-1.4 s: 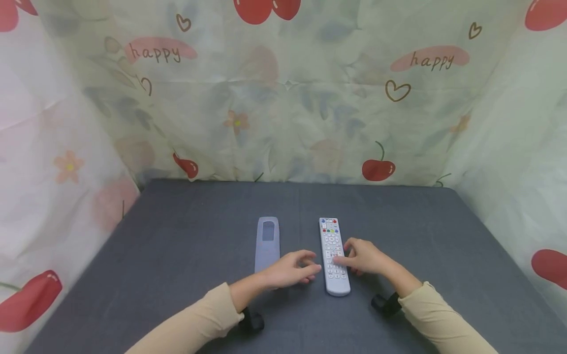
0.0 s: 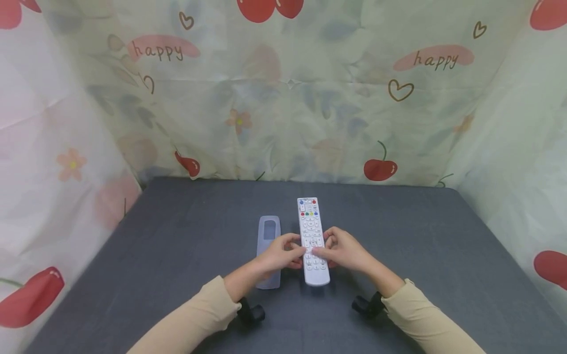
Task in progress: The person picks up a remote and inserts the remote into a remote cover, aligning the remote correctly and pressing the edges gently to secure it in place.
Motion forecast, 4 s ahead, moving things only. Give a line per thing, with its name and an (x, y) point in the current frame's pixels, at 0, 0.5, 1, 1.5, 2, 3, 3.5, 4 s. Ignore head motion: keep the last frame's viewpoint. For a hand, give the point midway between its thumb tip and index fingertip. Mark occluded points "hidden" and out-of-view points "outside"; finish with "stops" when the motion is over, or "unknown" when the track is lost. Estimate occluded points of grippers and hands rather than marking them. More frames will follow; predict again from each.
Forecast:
white remote control: (313, 240) (302, 230) (302, 225) (305, 215) (300, 234) (300, 235) (301, 234) (305, 227)
left hand: (304, 241) (294, 231) (292, 227) (294, 223) (296, 218) (295, 221) (290, 220) (262, 225)
right hand: (316, 243) (309, 233) (307, 230) (309, 223) (311, 226) (307, 220) (305, 225) (308, 220)

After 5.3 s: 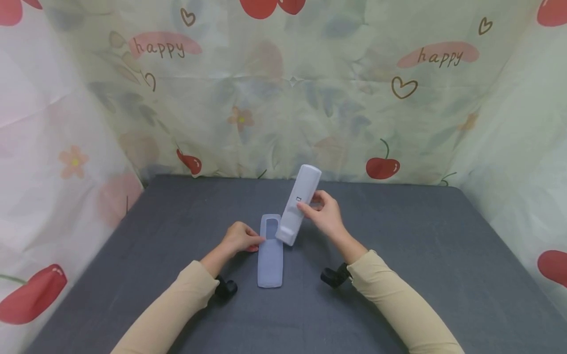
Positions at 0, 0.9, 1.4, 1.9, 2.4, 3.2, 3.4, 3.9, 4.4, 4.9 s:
white remote control: (299, 205) (296, 205) (295, 206) (290, 205) (286, 203) (279, 201) (278, 201) (275, 201) (281, 195) (293, 189)
translucent silicone remote cover: (270, 252) (270, 251) (270, 251) (270, 251) (270, 252) (271, 252) (271, 252) (271, 252) (273, 250) (291, 252)
left hand: (263, 239) (262, 238) (262, 237) (262, 234) (261, 227) (261, 227) (261, 227) (264, 223) (270, 217) (288, 218)
right hand: (302, 200) (301, 199) (299, 201) (295, 199) (290, 197) (283, 194) (280, 193) (278, 191) (286, 187) (296, 180)

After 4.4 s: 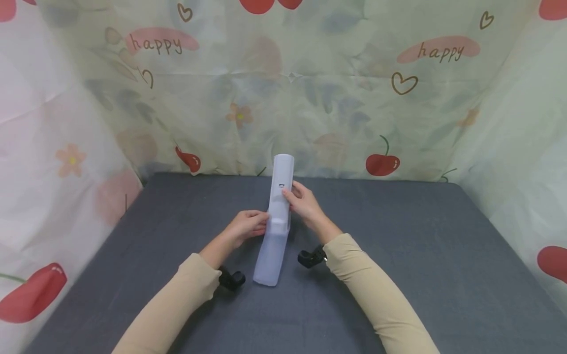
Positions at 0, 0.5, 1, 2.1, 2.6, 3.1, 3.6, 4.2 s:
white remote control: (281, 193) (292, 186) (291, 182) (298, 184) (300, 187) (308, 192) (323, 180) (315, 186)
translucent silicone remote cover: (273, 248) (291, 250) (296, 250) (301, 251) (304, 253) (305, 253) (305, 241) (299, 247)
left hand: (269, 215) (288, 216) (291, 212) (294, 210) (296, 212) (299, 217) (292, 223) (291, 221)
right hand: (285, 184) (296, 177) (313, 196) (314, 219) (314, 216) (309, 207) (319, 199) (313, 202)

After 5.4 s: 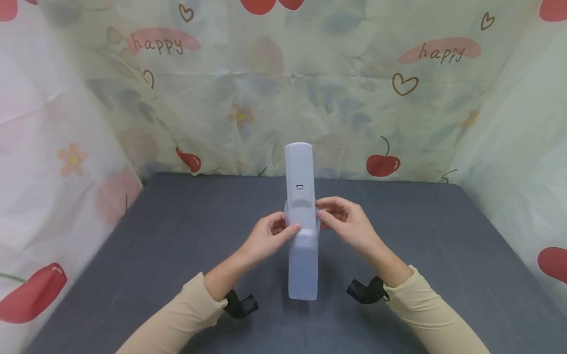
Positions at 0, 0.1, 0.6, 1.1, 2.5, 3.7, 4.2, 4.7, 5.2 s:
white remote control: (300, 193) (303, 194) (299, 187) (298, 186) (313, 191) (309, 195) (306, 199) (301, 199) (299, 194)

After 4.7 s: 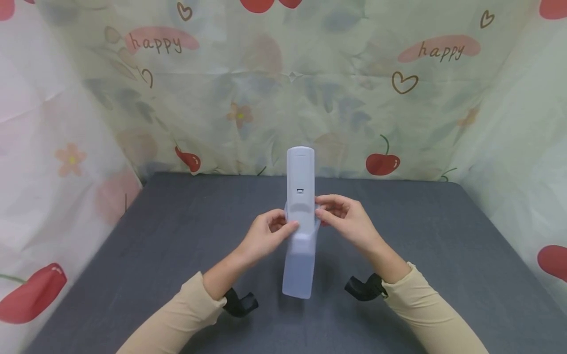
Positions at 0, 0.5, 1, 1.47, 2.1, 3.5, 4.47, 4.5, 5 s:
white remote control: (300, 198) (299, 193) (298, 193) (301, 194) (303, 195) (314, 196) (312, 199) (311, 199) (292, 190)
translucent silicone remote cover: (301, 251) (301, 246) (300, 246) (303, 246) (299, 245) (304, 246) (305, 247) (305, 247) (300, 239)

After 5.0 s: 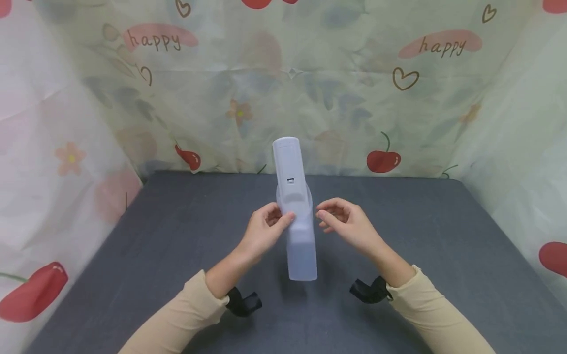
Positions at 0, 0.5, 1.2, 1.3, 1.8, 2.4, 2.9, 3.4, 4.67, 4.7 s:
white remote control: (292, 188) (297, 189) (300, 190) (301, 190) (301, 190) (308, 193) (310, 193) (308, 196) (298, 197) (298, 197)

